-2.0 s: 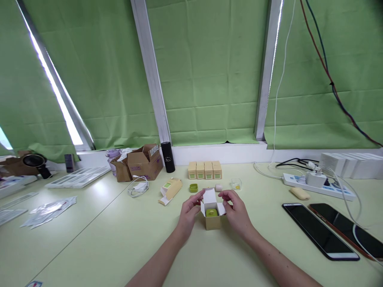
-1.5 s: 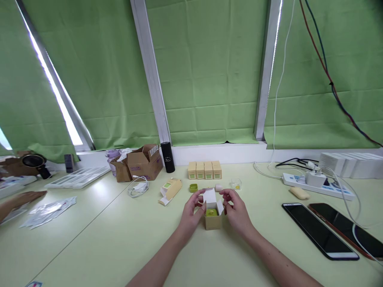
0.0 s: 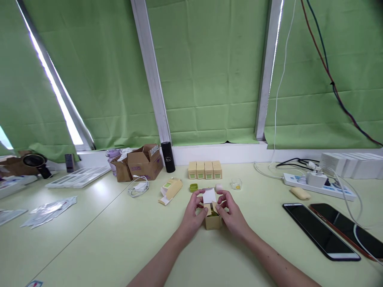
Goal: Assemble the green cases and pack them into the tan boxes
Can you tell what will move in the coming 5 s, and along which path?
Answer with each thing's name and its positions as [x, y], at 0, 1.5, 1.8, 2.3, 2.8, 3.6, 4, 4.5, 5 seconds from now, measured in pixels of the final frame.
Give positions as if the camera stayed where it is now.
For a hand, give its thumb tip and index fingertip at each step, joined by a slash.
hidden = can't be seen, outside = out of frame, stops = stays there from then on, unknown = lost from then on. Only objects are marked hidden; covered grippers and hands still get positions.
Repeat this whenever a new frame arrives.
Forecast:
left hand: [210, 208]/[206, 193] [210, 208]/[207, 207] [205, 208]/[206, 207] [208, 216]/[208, 217] [207, 216]/[207, 219] [208, 217]/[208, 222] [199, 205]/[204, 208] [198, 205]/[205, 202] [198, 210]/[204, 213]
right hand: [216, 205]/[217, 196] [221, 206]/[217, 203] [221, 209]/[219, 211] [222, 214]/[220, 215] [223, 217]/[223, 221] [223, 219]/[224, 223] [224, 212]/[218, 208] [224, 213]/[218, 205] [230, 206]/[225, 201]

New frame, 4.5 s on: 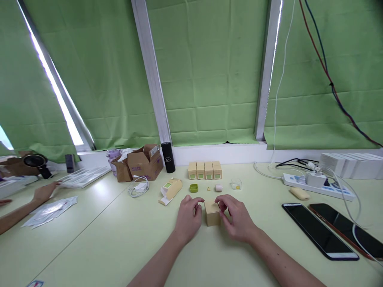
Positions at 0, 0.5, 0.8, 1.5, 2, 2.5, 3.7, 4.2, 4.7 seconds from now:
small tan cardboard box: [212, 213] [214, 211] [214, 211] [214, 210] [231, 166] [228, 172] [224, 167] stops
left hand: [198, 205]/[205, 202] [198, 210]/[204, 213] [195, 210]/[201, 211] [198, 214]/[202, 212] [198, 215]/[202, 213] [199, 215]/[203, 213] [199, 216]/[203, 213] [199, 215]/[203, 213] [196, 210]/[200, 207]
right hand: [224, 213]/[217, 205] [229, 206]/[224, 201] [230, 209]/[224, 205] [222, 214]/[214, 197] [235, 169]/[233, 160] [229, 169]/[230, 165] [226, 172]/[227, 169] [225, 180]/[223, 178] [215, 217]/[212, 213]

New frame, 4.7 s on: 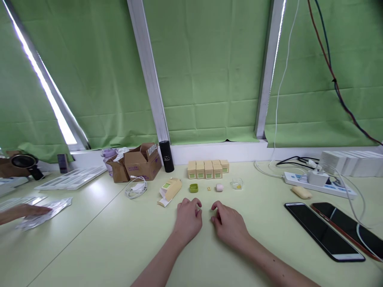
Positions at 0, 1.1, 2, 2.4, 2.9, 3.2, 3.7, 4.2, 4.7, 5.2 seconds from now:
green case shell: [193, 188] [194, 188] [216, 207] [217, 208] [217, 207] [216, 207] stops
left hand: [197, 212]/[201, 209] [194, 193]/[193, 186] [213, 214]/[214, 202] [212, 215]/[213, 203] [212, 215]/[213, 202] [210, 215]/[213, 201] [209, 210]/[211, 201] [209, 210]/[210, 203] [210, 209]/[211, 205] [210, 208]/[210, 208]
right hand: [217, 219]/[213, 214] [221, 218]/[213, 212] [222, 216]/[217, 204] [223, 216]/[218, 202] [223, 215]/[220, 200] [222, 213]/[220, 199] [223, 208]/[218, 199] [220, 214]/[218, 198] stops

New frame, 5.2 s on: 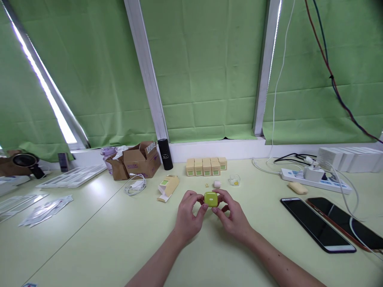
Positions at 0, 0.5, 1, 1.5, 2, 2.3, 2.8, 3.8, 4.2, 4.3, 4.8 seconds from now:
green case shell: [211, 199] [211, 199] [214, 200] [215, 202] [212, 204] [202, 193] [199, 192] [200, 193] [205, 197] [206, 198] [208, 200]
tiny gold metal insert: [207, 185] [207, 185] [207, 185] [207, 185] [207, 185] [207, 185] [207, 185] [212, 195] [215, 199] stops
left hand: [205, 203]/[206, 203] [202, 201]/[205, 205] [206, 206]/[208, 213] [208, 209]/[209, 198] [208, 210]/[212, 198] [202, 201]/[197, 190] [200, 200]/[194, 189] [201, 201]/[195, 189] [203, 206]/[202, 192] [204, 207]/[203, 193] [205, 209]/[206, 195]
right hand: [215, 208]/[212, 194] [215, 205]/[212, 193] [217, 203]/[214, 197] [217, 202]/[213, 201] [217, 199]/[213, 203] [218, 202]/[214, 206] [218, 200]/[208, 194] [214, 211]/[206, 211] [217, 197]/[217, 201] [218, 196]/[218, 200] [220, 198]/[219, 197]

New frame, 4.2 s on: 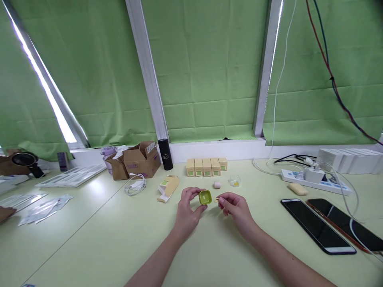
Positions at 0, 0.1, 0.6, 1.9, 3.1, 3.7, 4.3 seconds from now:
green case shell: [205, 198] [207, 199] [208, 200] [212, 205] [212, 209] [212, 205] [214, 202]
left hand: [204, 206]/[202, 192] [204, 208]/[204, 193] [206, 209]/[207, 195] [211, 214]/[213, 199] [211, 216]/[214, 201] [210, 212]/[212, 198] [205, 205]/[208, 204]
right hand: [218, 198]/[217, 201] [219, 197]/[219, 201] [221, 199]/[220, 198] [221, 204]/[214, 204] [220, 206]/[215, 211] [220, 211]/[211, 194] [221, 208]/[215, 197]

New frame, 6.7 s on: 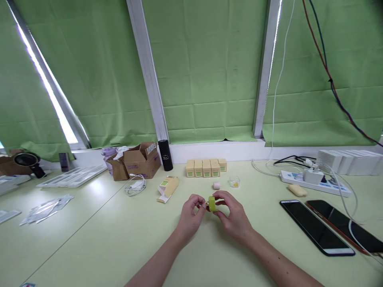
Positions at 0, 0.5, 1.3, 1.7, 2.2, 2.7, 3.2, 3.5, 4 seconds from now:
left hand: [206, 203]/[205, 208] [206, 202]/[204, 207] [205, 207]/[205, 194] [207, 210]/[209, 195] stops
right hand: [218, 211]/[213, 200] [217, 209]/[213, 198] [220, 206]/[215, 191] [220, 208]/[211, 204] [219, 209]/[209, 203] stops

